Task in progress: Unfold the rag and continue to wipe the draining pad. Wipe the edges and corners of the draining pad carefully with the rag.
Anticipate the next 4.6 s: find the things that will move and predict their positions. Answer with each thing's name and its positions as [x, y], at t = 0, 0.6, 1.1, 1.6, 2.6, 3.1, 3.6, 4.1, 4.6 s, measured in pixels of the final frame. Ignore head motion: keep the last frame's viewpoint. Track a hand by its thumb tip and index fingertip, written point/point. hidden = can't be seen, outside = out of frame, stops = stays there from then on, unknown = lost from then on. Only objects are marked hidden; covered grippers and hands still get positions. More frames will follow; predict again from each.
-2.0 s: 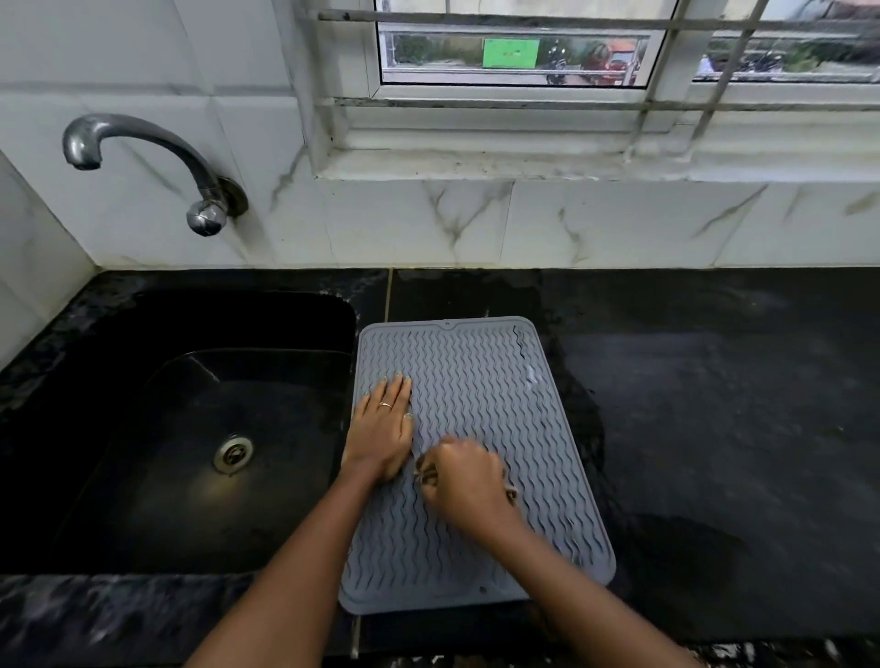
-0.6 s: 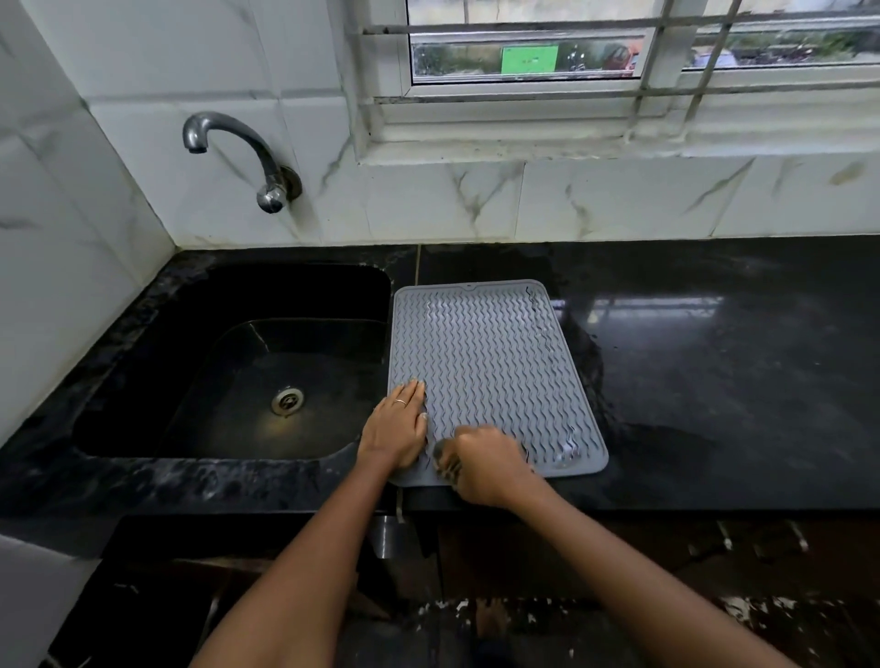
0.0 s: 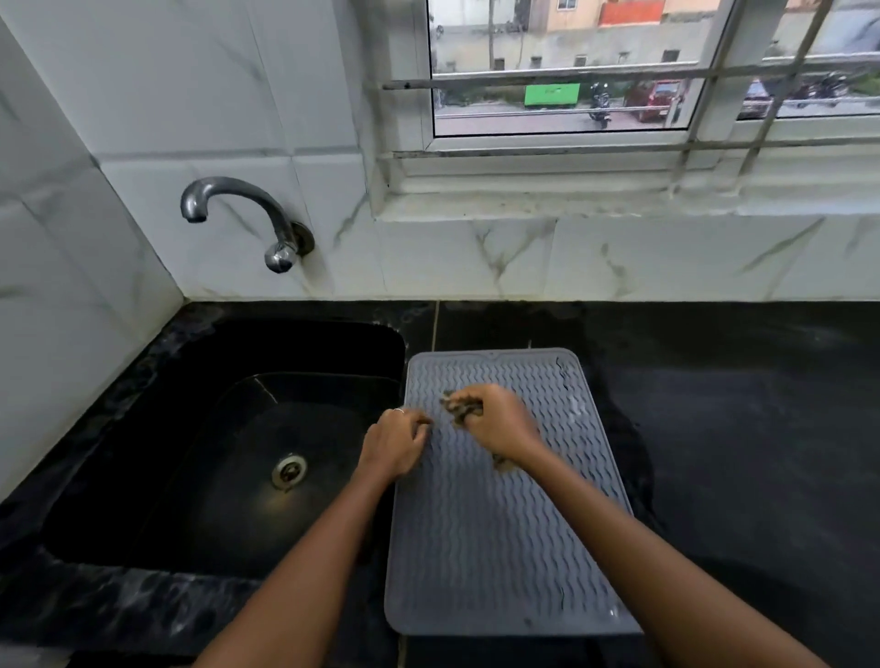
brown checked rag: [465, 410] [434, 362] [433, 471] [425, 362] [435, 462] [435, 458] [446, 631] [493, 538] [468, 509]
left hand: [422, 421]/[427, 420] [413, 373]/[424, 349] [410, 380]/[426, 351] [410, 384]/[422, 369] [413, 426]/[421, 385] [400, 464]/[418, 420] [402, 492]/[421, 446] [475, 465]/[481, 479] [485, 422]/[471, 453]
right hand: [463, 415]/[451, 402] [440, 366]/[434, 352] [442, 480]/[433, 471] [433, 382]/[430, 359] [453, 476]/[435, 448] [453, 478]/[435, 446] [460, 636]/[433, 612] [514, 490]/[475, 495] [493, 463]/[500, 446]

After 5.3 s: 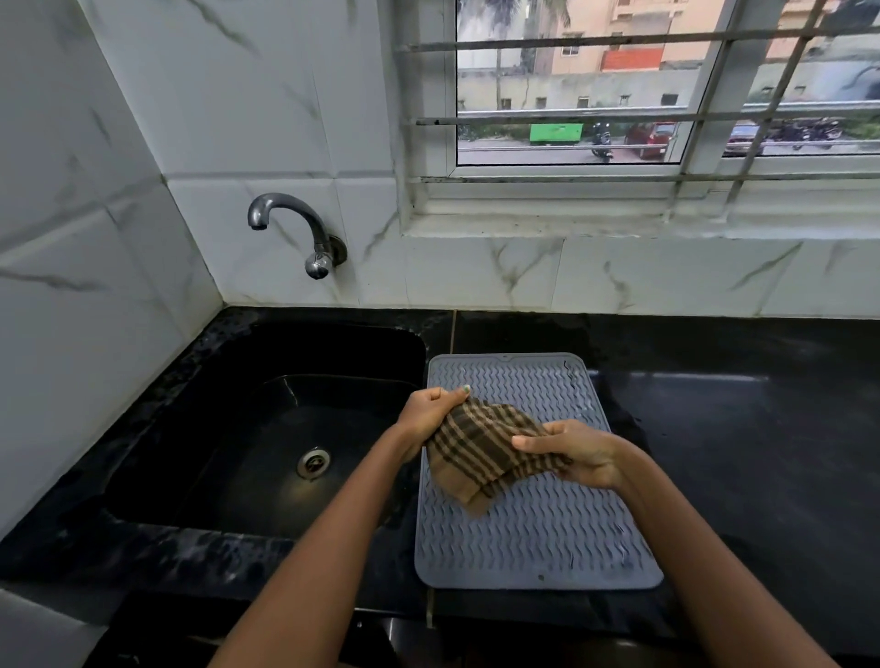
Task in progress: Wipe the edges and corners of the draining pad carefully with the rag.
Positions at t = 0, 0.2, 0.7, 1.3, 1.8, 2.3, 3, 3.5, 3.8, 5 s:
brown checked rag: [484, 448] [493, 426] [482, 368] [439, 365] [441, 358] [438, 429] [437, 516] [463, 581] [492, 617] [679, 586]
left hand: [472, 391]/[458, 410] [480, 405]/[477, 418] [432, 372]/[435, 368] [427, 362]/[434, 360] [417, 363]/[429, 359] [440, 373]/[443, 378] [459, 431]/[447, 430] [453, 461]/[439, 478] [459, 473]/[442, 490] [539, 512]/[539, 467]
right hand: [518, 449]/[509, 447] [516, 401]/[505, 380] [455, 337]/[466, 335] [445, 375]/[440, 363] [448, 371]/[440, 358] [451, 434]/[436, 415] [439, 519]/[431, 496] [441, 559]/[433, 529] [450, 587]/[447, 565] [624, 540]/[630, 551]

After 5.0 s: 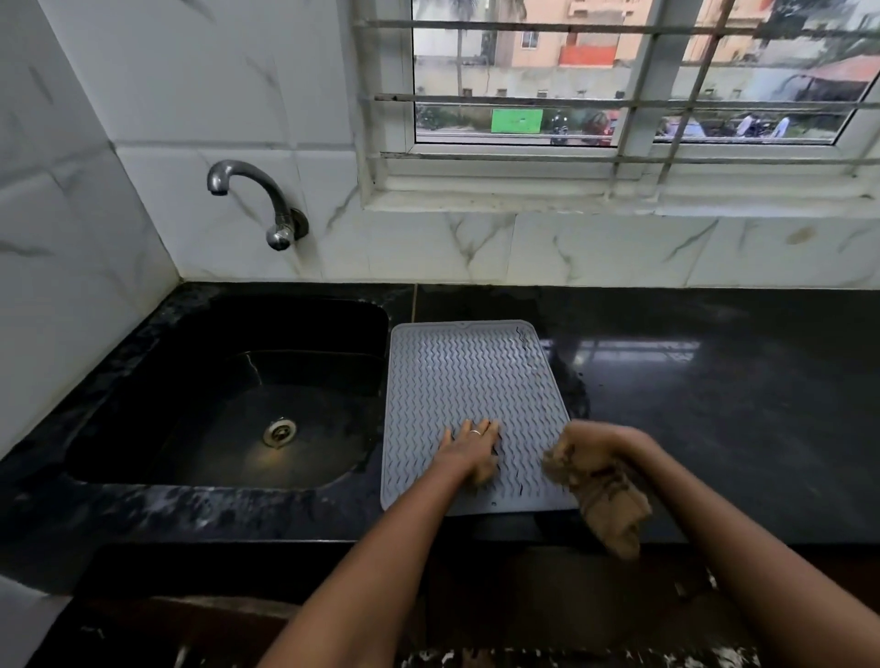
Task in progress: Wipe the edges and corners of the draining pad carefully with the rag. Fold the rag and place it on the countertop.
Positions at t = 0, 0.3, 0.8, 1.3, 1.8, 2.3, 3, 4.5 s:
brown checked rag: [605, 496] [602, 508] [560, 401] [522, 344] [534, 343] [513, 326] [496, 321] [562, 268]
left hand: [492, 451]/[492, 414] [526, 461]/[523, 423] [530, 417]/[521, 385] [541, 413]/[538, 380] [537, 393]/[538, 365] [508, 363]/[496, 337] [449, 343]/[443, 326] [535, 205]/[525, 201]
right hand: [562, 464]/[566, 472] [566, 487]/[570, 465] [548, 382]/[545, 377] [527, 349]/[521, 344] [534, 332]/[526, 332] [499, 313]/[499, 313] [482, 308]/[474, 308] [639, 241]/[612, 245]

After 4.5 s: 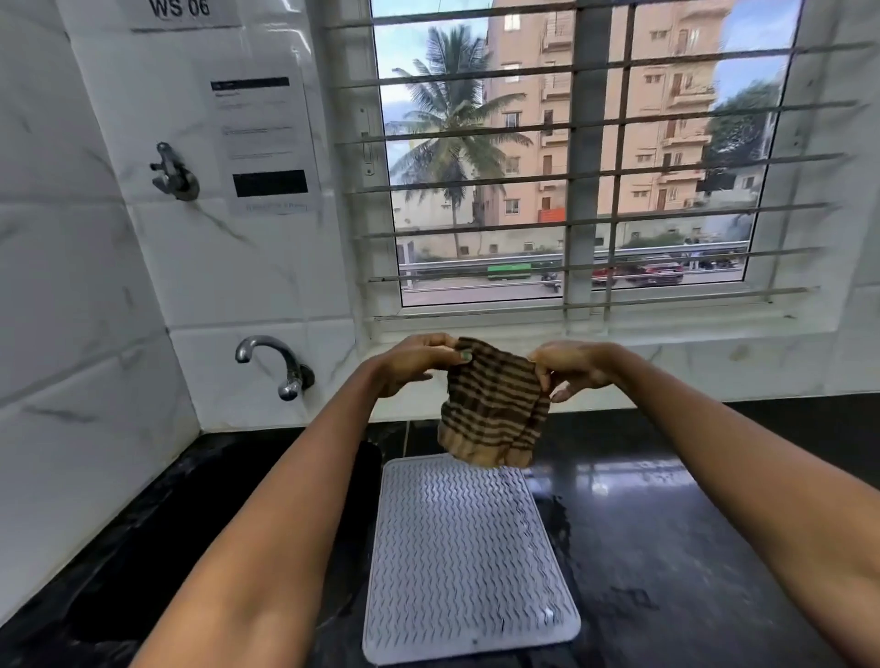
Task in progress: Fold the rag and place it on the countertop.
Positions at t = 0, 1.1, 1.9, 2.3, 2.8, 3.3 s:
brown checked rag: [494, 404] [509, 382] [612, 532] [656, 646] [636, 651] [651, 662]
left hand: [466, 360]/[458, 358] [461, 393]/[463, 393] [620, 530]/[609, 531] [640, 620]/[615, 566] outside/[602, 606] [608, 605]/[597, 583]
right hand: [549, 379]/[530, 384] [509, 307]/[514, 315] [667, 475]/[644, 484] [660, 626]/[623, 583] outside/[609, 601] [664, 608]/[644, 592]

